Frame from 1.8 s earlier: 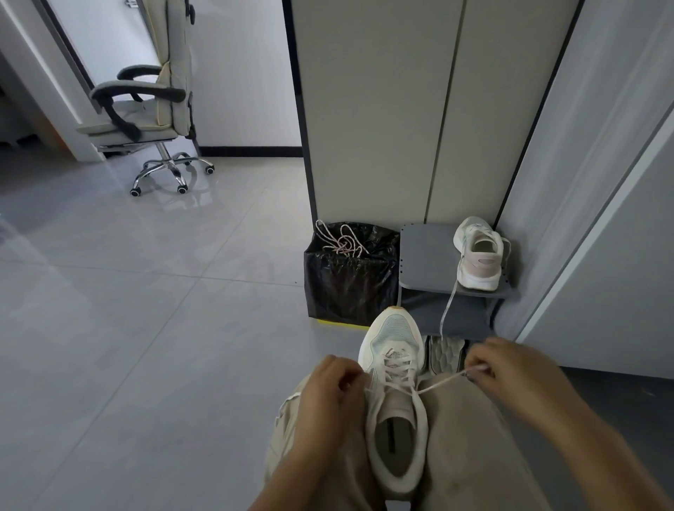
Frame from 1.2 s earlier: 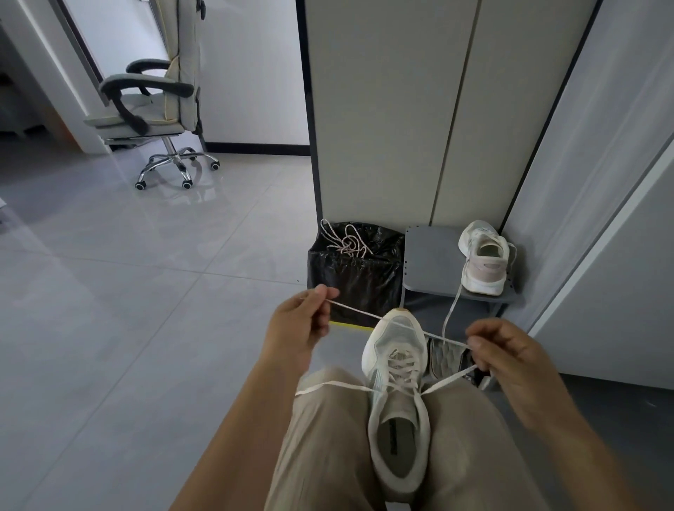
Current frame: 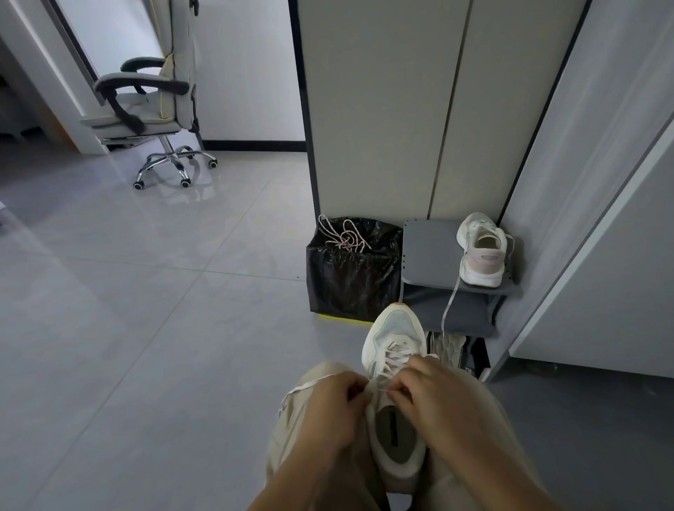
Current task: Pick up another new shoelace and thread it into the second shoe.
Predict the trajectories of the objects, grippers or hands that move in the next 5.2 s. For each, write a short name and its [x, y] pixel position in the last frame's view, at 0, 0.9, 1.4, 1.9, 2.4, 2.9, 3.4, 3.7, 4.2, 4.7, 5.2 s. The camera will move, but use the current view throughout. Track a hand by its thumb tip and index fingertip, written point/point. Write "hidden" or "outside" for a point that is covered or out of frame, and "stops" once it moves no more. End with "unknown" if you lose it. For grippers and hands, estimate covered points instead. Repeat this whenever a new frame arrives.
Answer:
left hand: [376, 385]/[380, 395] [359, 383]/[374, 384] [299, 378]/[306, 380] [346, 388]/[356, 362] [330, 396]/[335, 400] [368, 367]/[377, 379] [417, 344]/[418, 336] [326, 345]/[330, 349] [380, 366]/[385, 345] [397, 372]/[398, 370] [416, 430]/[402, 431]
right hand: [384, 418]/[393, 406] [378, 395]/[379, 397] [415, 350]/[403, 347] [409, 361]/[402, 344] [399, 401]/[402, 384] [400, 395]/[400, 365] [396, 354]/[392, 345] [440, 356]/[434, 360] [411, 356]/[406, 368] [402, 380]/[414, 383] [413, 392]/[414, 395]

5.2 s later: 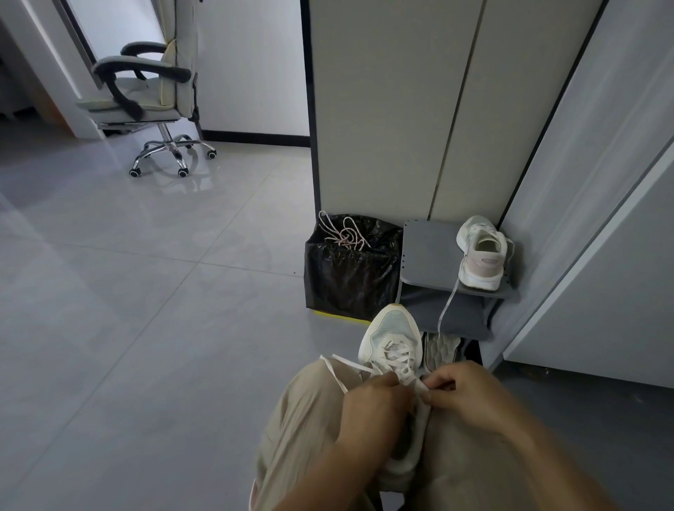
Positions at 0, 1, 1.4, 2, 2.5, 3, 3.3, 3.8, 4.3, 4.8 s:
white shoelace: [393, 362] [397, 359] [397, 357] [395, 363] [391, 358] [396, 358] [395, 371] stops
left hand: [413, 430]/[399, 431] [401, 382]/[401, 369] [403, 380]/[405, 374] [403, 390]/[399, 388] [399, 392]/[398, 402] [406, 395]/[405, 408] [350, 344]/[355, 326] [367, 379]/[368, 368] [359, 375]/[356, 377] [385, 369]/[383, 366]
right hand: [411, 392]/[413, 395] [414, 391]/[410, 392] [410, 392]/[408, 385] [407, 385]/[415, 392] [407, 393]/[413, 394] [417, 390]/[413, 392] [442, 383]/[440, 384] [441, 377]/[436, 350] [494, 385]/[495, 396] [410, 386]/[407, 378]

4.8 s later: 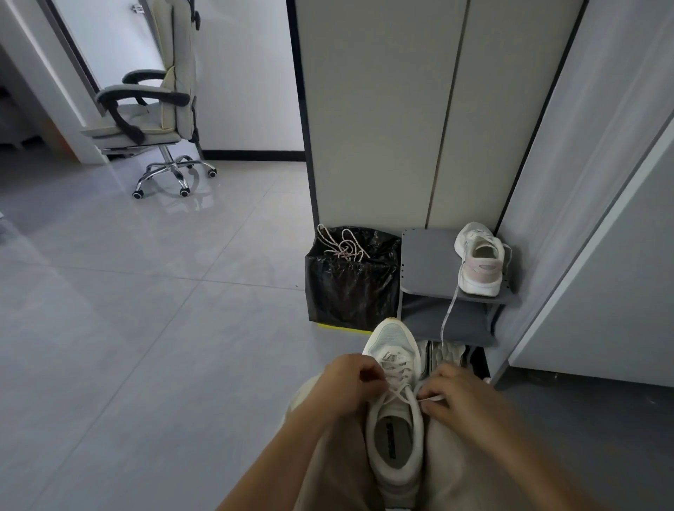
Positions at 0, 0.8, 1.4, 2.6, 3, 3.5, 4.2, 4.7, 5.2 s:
white sneaker: [395, 410] [394, 411] [392, 411] [392, 399] [393, 397] [392, 395] [392, 397] [394, 392] [394, 391]
white shoelace: [398, 381] [401, 381] [394, 381] [395, 388] [396, 386] [396, 385] [395, 384] [399, 368] [398, 371]
left hand: [386, 380]/[384, 378] [394, 379]/[396, 376] [381, 393]/[379, 376] [376, 391]/[383, 387] [383, 386]/[386, 385] [388, 381]/[386, 373] [374, 397]/[377, 399] [401, 411]/[398, 414] [403, 406]/[401, 408]
right hand: [412, 397]/[408, 388] [411, 395]/[410, 392] [400, 397]/[417, 408] [408, 406]/[416, 415] [406, 395]/[405, 392] [411, 400]/[414, 401] [413, 414]/[421, 420] [414, 407]/[412, 402] [426, 424]/[430, 426]

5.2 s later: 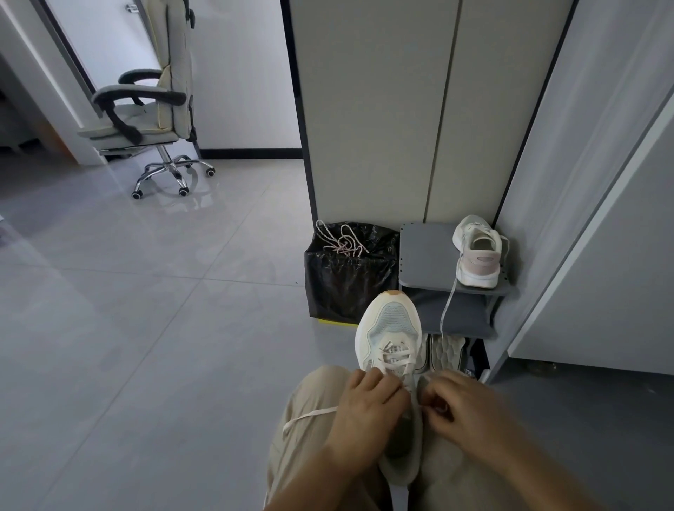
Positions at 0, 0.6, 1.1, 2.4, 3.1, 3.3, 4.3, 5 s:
white shoelace: [396, 361] [391, 377] [394, 374] stops
left hand: [402, 395]/[400, 397] [378, 413]/[369, 417] [369, 365]/[368, 373] [374, 349]/[378, 344] [381, 361]/[383, 359] [376, 359]/[377, 357] [372, 368]/[377, 368] [377, 369]/[387, 361]
right hand: [425, 412]/[428, 415] [412, 443]/[424, 417] [414, 360]/[414, 362] [410, 350]/[411, 350] [410, 364]/[412, 360] [412, 367]/[414, 362] [414, 373]/[420, 373] [409, 374]/[409, 370]

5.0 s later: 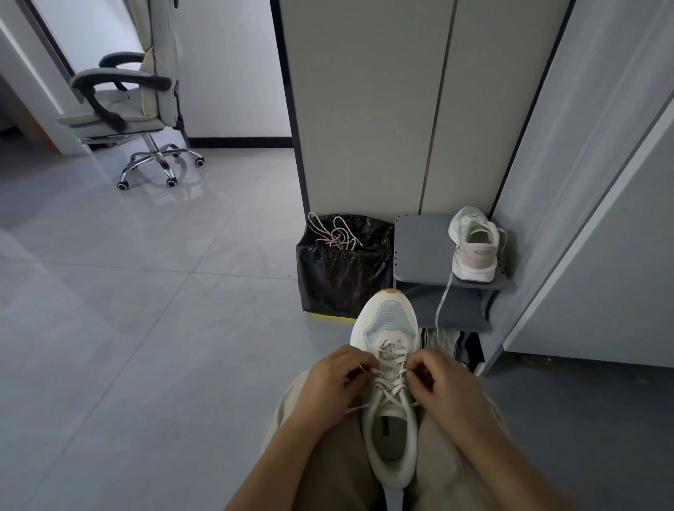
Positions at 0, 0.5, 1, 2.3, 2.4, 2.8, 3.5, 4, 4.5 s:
white sneaker: [389, 388] [389, 387] [388, 388] [388, 388] [389, 387] [389, 388] [387, 386] [394, 413] [392, 411]
white shoelace: [391, 374] [391, 374] [389, 374] [391, 374] [392, 374] [393, 373] [388, 372] [397, 387] [393, 387]
left hand: [371, 371]/[381, 362] [380, 356]/[370, 365] [378, 378]/[378, 372] [377, 357]/[375, 367] [380, 362]/[378, 370] [374, 370]/[375, 377] [375, 362]/[373, 375] [385, 405]/[387, 396] [371, 389]/[374, 382]
right hand: [404, 375]/[404, 371] [405, 375]/[411, 375] [398, 389]/[398, 386] [399, 362]/[408, 376] [396, 358]/[411, 376] [403, 366]/[411, 383] [391, 387]/[400, 381] [409, 403]/[407, 405] [409, 403]/[414, 405]

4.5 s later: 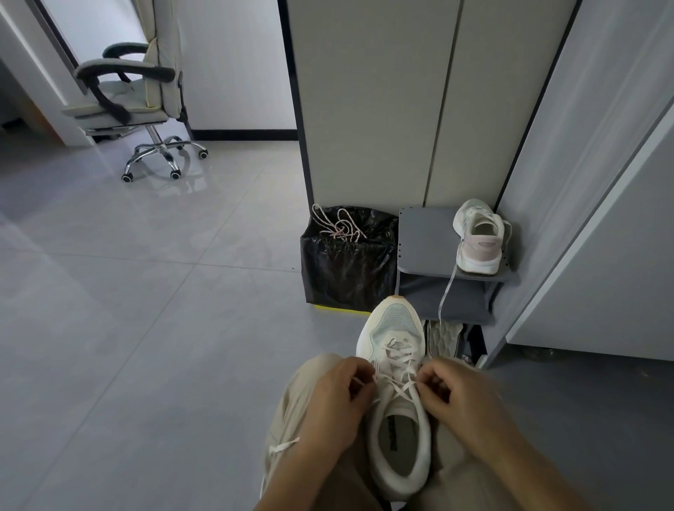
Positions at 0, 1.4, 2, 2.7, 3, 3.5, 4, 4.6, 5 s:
left hand: [376, 375]/[378, 369] [379, 394]/[379, 398] [400, 378]/[399, 371] [386, 396]/[403, 387] [360, 387]/[373, 379] [374, 381]/[387, 379] [376, 393]/[381, 390] [355, 395]/[363, 404] [362, 399]/[361, 395]
right hand: [412, 390]/[417, 392] [420, 408]/[425, 401] [407, 371]/[421, 394] [415, 387]/[425, 391] [423, 377]/[425, 387] [423, 379]/[424, 387] [419, 410]/[421, 393] [422, 408]/[434, 410] [433, 417]/[444, 408]

